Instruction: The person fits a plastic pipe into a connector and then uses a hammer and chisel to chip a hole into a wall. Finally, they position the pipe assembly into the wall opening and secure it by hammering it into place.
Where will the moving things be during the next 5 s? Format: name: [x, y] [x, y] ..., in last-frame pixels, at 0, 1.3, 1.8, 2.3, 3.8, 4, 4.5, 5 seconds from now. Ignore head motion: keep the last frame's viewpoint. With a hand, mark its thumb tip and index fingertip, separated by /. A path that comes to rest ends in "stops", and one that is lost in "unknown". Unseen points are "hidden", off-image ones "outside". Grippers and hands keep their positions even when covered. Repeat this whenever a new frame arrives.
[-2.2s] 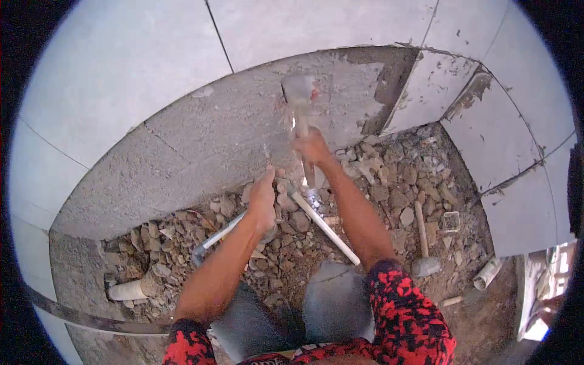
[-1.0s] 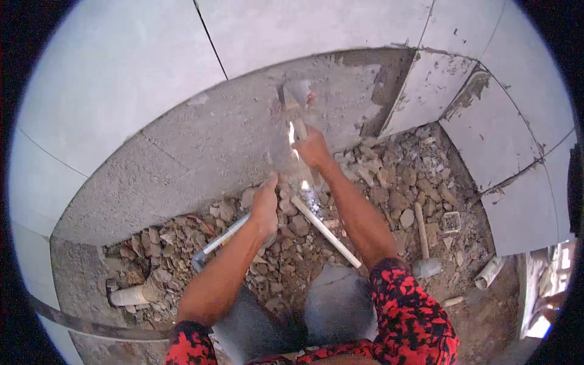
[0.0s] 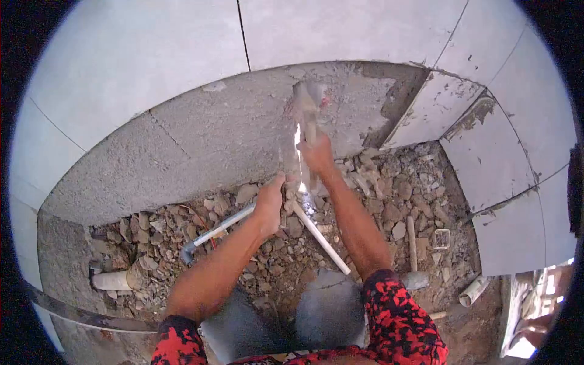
hatchet with wooden handle: [310, 128] [322, 143] [314, 158] [305, 152] [303, 159] [310, 165] [325, 146] [328, 142]
left hand: [282, 177]/[294, 182] [276, 174]/[288, 180] [279, 172]/[289, 182] [278, 173]/[290, 177] [272, 171]/[283, 178] [270, 170]/[282, 177] [278, 174]/[289, 180] [278, 169]/[289, 178]
right hand: [301, 141]/[303, 131] [304, 162]/[307, 155] [299, 167]/[302, 165] [294, 165]/[296, 164] [290, 171]/[295, 168] [295, 170]/[299, 166] [314, 159]/[317, 153] [308, 160]/[313, 148]

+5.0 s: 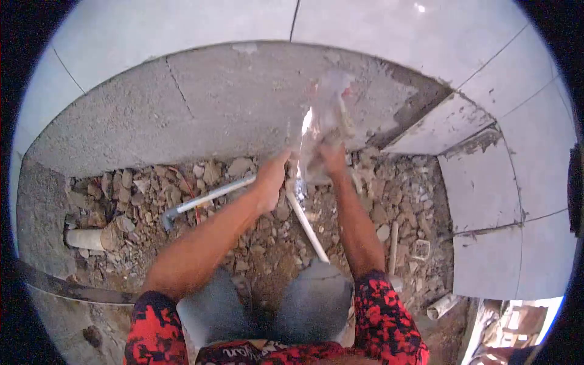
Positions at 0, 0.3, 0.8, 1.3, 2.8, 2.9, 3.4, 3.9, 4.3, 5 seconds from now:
hatchet with wooden handle: [338, 132] [343, 166] [387, 256] stops
white plastic pipe assembly with gray elbows: [289, 191] [289, 191] [289, 191] [297, 181] [331, 186] [326, 184] [319, 174] [316, 170] [329, 171] [323, 175]
thin metal chisel: hidden hidden [306, 228] [283, 254] stops
left hand: [288, 147]/[297, 158] [291, 152]/[300, 163] [314, 207]/[309, 215] [277, 274]/[271, 270] [329, 132]/[316, 124] [325, 131]/[312, 125] [319, 120]/[311, 121] [318, 119]/[311, 119] [352, 88]/[336, 81] [341, 82]/[344, 96]
right hand: [314, 145]/[320, 135] [335, 180]/[336, 175] [375, 254]/[384, 243] [317, 247]/[323, 238] [329, 250]/[325, 245] [327, 247]/[325, 241] [315, 235]/[318, 228] [311, 233]/[316, 228] [310, 234]/[317, 231] [338, 220]/[341, 210]

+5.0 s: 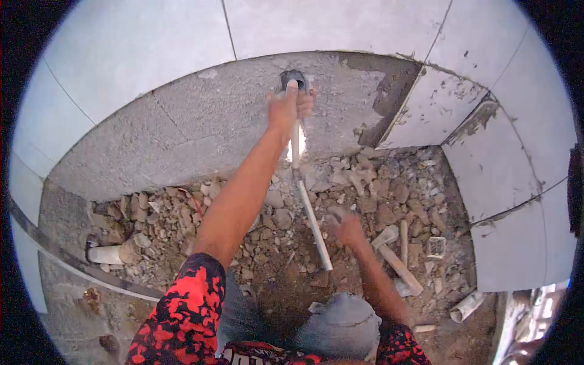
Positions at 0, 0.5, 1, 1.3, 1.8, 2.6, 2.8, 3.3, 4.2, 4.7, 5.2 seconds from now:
left hand: [295, 83]/[305, 96] [296, 126]/[302, 127] [292, 137]/[297, 134] [303, 137]/[303, 137] [306, 143]/[297, 144] [294, 137]/[297, 141] [304, 144]/[305, 147] [337, 181]/[338, 183] [372, 251]/[371, 252] [370, 251]/[369, 252] [367, 252]/[366, 254]
right hand: [330, 220]/[333, 210] [255, 295]/[240, 268] [271, 279]/[257, 251] [266, 285]/[259, 260] [277, 305]/[272, 291] [431, 252]/[433, 252] [438, 254]/[440, 253] [460, 256]/[462, 254] [442, 247]/[445, 244] [437, 245]/[439, 239] [434, 247]/[437, 244]

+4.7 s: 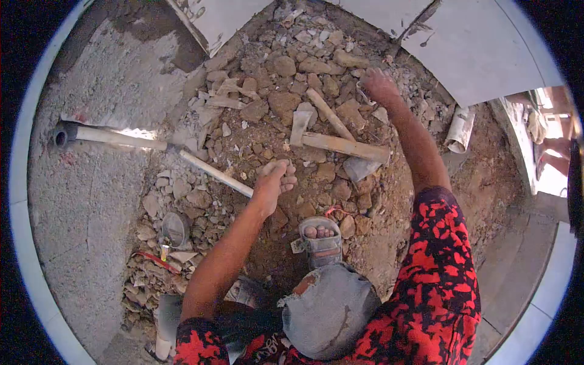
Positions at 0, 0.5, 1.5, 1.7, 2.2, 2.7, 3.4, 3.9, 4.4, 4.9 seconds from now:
hatchet with wooden handle: [334, 144] [334, 144] [334, 144] [334, 144] [310, 155] [158, 160] [96, 154] [108, 156] [136, 150] [112, 137]
left hand: [283, 164]/[288, 163] [284, 166]/[288, 166] [273, 134]/[273, 116] [204, 152]/[206, 136] [80, 161]/[80, 149] [77, 154]/[76, 139] [78, 152]/[75, 142] [75, 152]/[72, 144] [80, 151]/[84, 145] [77, 138]/[79, 135]
right hand: [370, 88]/[368, 80] [370, 92]/[372, 85] [281, 125]/[283, 122] [299, 143]/[294, 119] [292, 139]/[297, 104] [164, 173]/[164, 138] [101, 157]/[110, 142] [107, 159]/[109, 156] [137, 157]/[145, 126] [109, 151]/[117, 135]

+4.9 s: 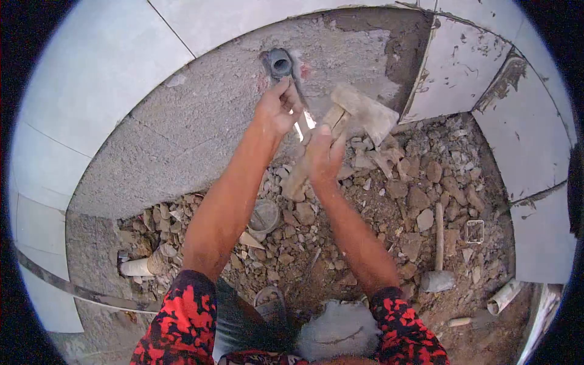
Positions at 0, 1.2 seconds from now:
hatchet with wooden handle: [334, 123] [308, 120]
left hand: [285, 80]/[289, 81] [273, 180]/[284, 176]
right hand: [317, 128]/[322, 120] [294, 122]/[297, 121]

